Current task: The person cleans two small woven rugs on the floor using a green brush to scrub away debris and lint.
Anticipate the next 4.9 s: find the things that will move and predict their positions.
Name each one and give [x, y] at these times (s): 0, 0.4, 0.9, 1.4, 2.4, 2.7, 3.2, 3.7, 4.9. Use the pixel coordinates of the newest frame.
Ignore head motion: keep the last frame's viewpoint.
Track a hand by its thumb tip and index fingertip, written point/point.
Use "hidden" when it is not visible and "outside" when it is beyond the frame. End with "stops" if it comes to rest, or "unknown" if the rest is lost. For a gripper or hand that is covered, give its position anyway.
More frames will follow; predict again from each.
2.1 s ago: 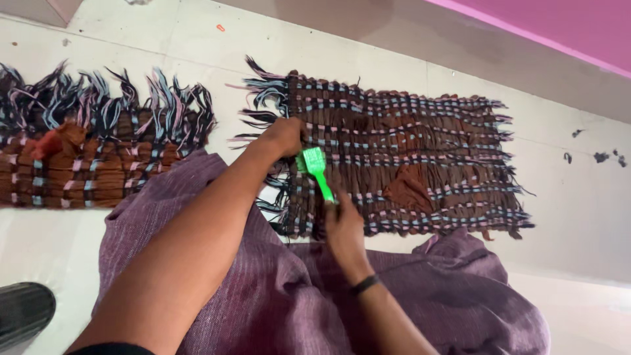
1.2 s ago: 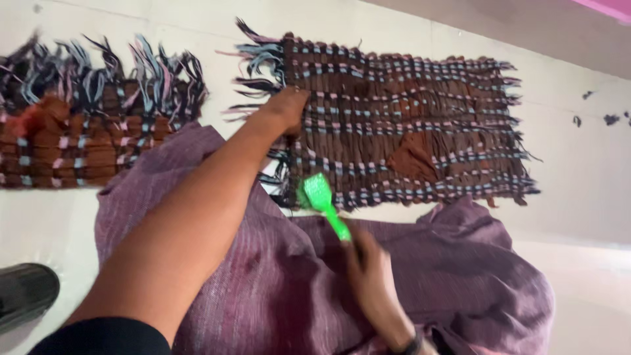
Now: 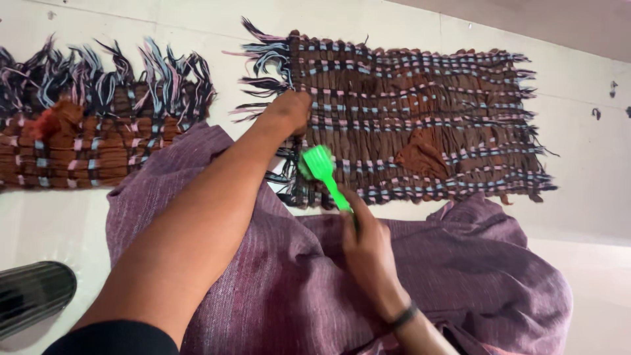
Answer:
green scrub brush: [324, 174] [335, 205] [358, 193] [361, 44] [374, 132] [381, 73] [384, 92] [376, 77] [374, 164]
left hand: [305, 116]/[303, 110] [306, 128]/[310, 110] [314, 149]/[336, 95] [325, 143]/[324, 67] [322, 137]/[331, 65] [324, 111]/[341, 68] [325, 137]/[334, 72] [340, 191]/[319, 126] [314, 200]/[325, 129]
right hand: [347, 214]/[345, 187] [364, 243]/[361, 226] [374, 235]/[375, 210] [367, 71]/[371, 55] [389, 173]/[390, 156] [387, 104]/[392, 89] [390, 122]/[394, 103] [383, 114]/[387, 97] [394, 205]/[395, 184]

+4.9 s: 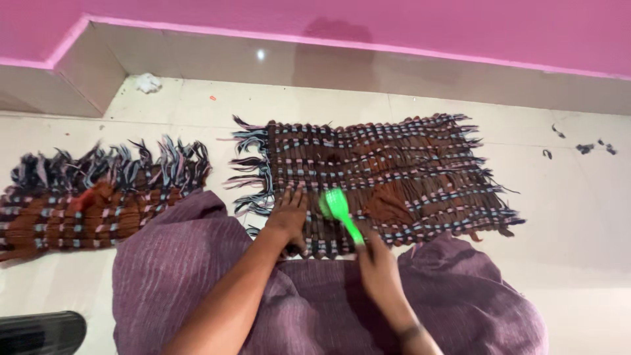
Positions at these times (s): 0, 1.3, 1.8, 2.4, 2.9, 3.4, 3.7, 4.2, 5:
green scrub brush: [341, 213] [346, 248] [337, 255] [366, 259] [364, 262] [356, 127] [364, 219] [364, 207] [372, 241]
left hand: [300, 252]/[304, 192] [299, 215]/[303, 180] [307, 210]/[310, 182] [320, 244]/[325, 187] [314, 225]/[317, 182] [340, 180]/[336, 151] [338, 175]/[334, 149] stops
right hand: [363, 246]/[362, 228] [368, 278]/[365, 255] [362, 279]/[360, 258] [384, 284]/[384, 263] [388, 289]/[389, 283] [365, 143]/[368, 130] [380, 243]/[384, 228] [372, 244]/[382, 227] [391, 275]/[392, 254]

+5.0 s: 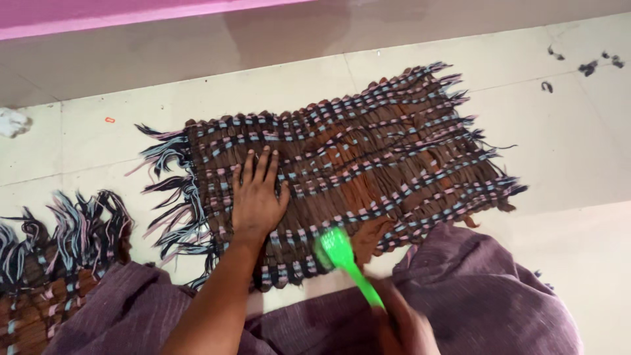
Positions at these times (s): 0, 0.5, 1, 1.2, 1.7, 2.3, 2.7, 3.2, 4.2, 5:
green scrub brush: [347, 263] [356, 262] [353, 221] [384, 296] [360, 190] [333, 149] [358, 225] [394, 273] [390, 208] [364, 124]
left hand: [285, 182]/[274, 151] [289, 183]/[280, 153] [312, 169]/[306, 142] [314, 170]/[308, 142] [321, 174]/[309, 141] [297, 182]/[294, 154] [303, 183]/[294, 154] [306, 193]/[290, 161] [333, 176]/[326, 151] [339, 144]/[328, 121]
right hand: [378, 304]/[374, 276] [393, 305]/[384, 280] [383, 262]/[385, 242] [433, 321]/[435, 297] [377, 231]/[384, 210] [350, 179]/[352, 167] [387, 271]/[385, 245] [422, 316]/[420, 288] [431, 229]/[421, 209] [384, 148]/[380, 128]

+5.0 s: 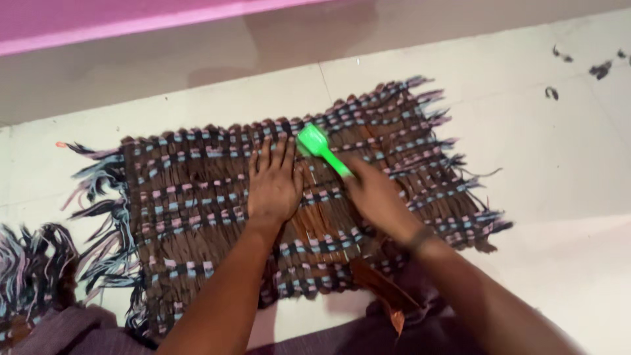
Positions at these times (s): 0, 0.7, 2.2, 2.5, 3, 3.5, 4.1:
green scrub brush: [322, 149] [350, 153] [365, 155] [450, 277] [344, 107] [433, 224] [401, 170]
left hand: [300, 169]/[290, 143] [323, 175]/[313, 144] [311, 155]/[296, 127] [319, 157]/[306, 128] [337, 157]/[314, 126] [335, 151]/[317, 121] [335, 152]/[324, 123]
right hand: [344, 174]/[340, 152] [375, 180]/[374, 159] [392, 182]/[390, 158] [494, 303]/[480, 272] [360, 119]/[358, 102] [484, 263]/[473, 234] [430, 205]/[426, 187]

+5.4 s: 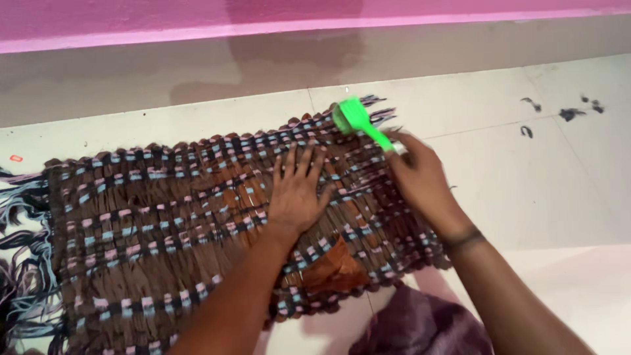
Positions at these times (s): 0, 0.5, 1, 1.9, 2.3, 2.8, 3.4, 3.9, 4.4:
green scrub brush: [363, 124] [422, 223] [383, 145] [385, 205] [388, 250] [468, 268] [369, 278] [372, 273] [355, 284]
left hand: [330, 183]/[317, 150] [336, 183]/[322, 150] [336, 186]/[324, 150] [334, 187]/[322, 153] [332, 186]/[321, 151] [356, 248]/[356, 209] [300, 278]/[301, 255] [324, 268]/[301, 241] [293, 254]/[283, 229]
right hand: [388, 153]/[385, 134] [451, 248]/[445, 225] [406, 174]/[406, 157] [412, 239]/[406, 215] [435, 290]/[418, 259] [504, 309]/[497, 281] [413, 300]/[398, 275] [424, 299]/[407, 276] [414, 306]/[408, 291]

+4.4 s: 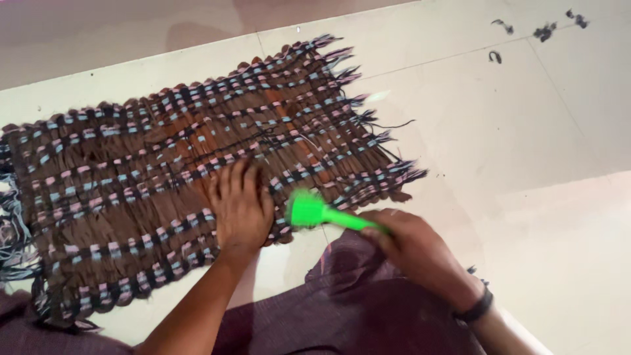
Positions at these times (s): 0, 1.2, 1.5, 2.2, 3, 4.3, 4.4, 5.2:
green scrub brush: [327, 214] [396, 157] [372, 175] [330, 188] [342, 182] [357, 164] [360, 158] [380, 156]
left hand: [264, 188]/[254, 164] [263, 194]/[259, 166] [270, 160]/[266, 148] [310, 171]/[315, 152] [332, 152]/[340, 134] [349, 169]/[347, 154] [345, 154]/[342, 141] [389, 142]/[381, 138]
right hand: [384, 231]/[379, 218] [431, 169]/[429, 168] [401, 210]/[393, 232] [358, 207]/[348, 234] [368, 201]/[355, 227] [374, 195]/[360, 220] [378, 191]/[362, 215] [402, 188]/[385, 209]

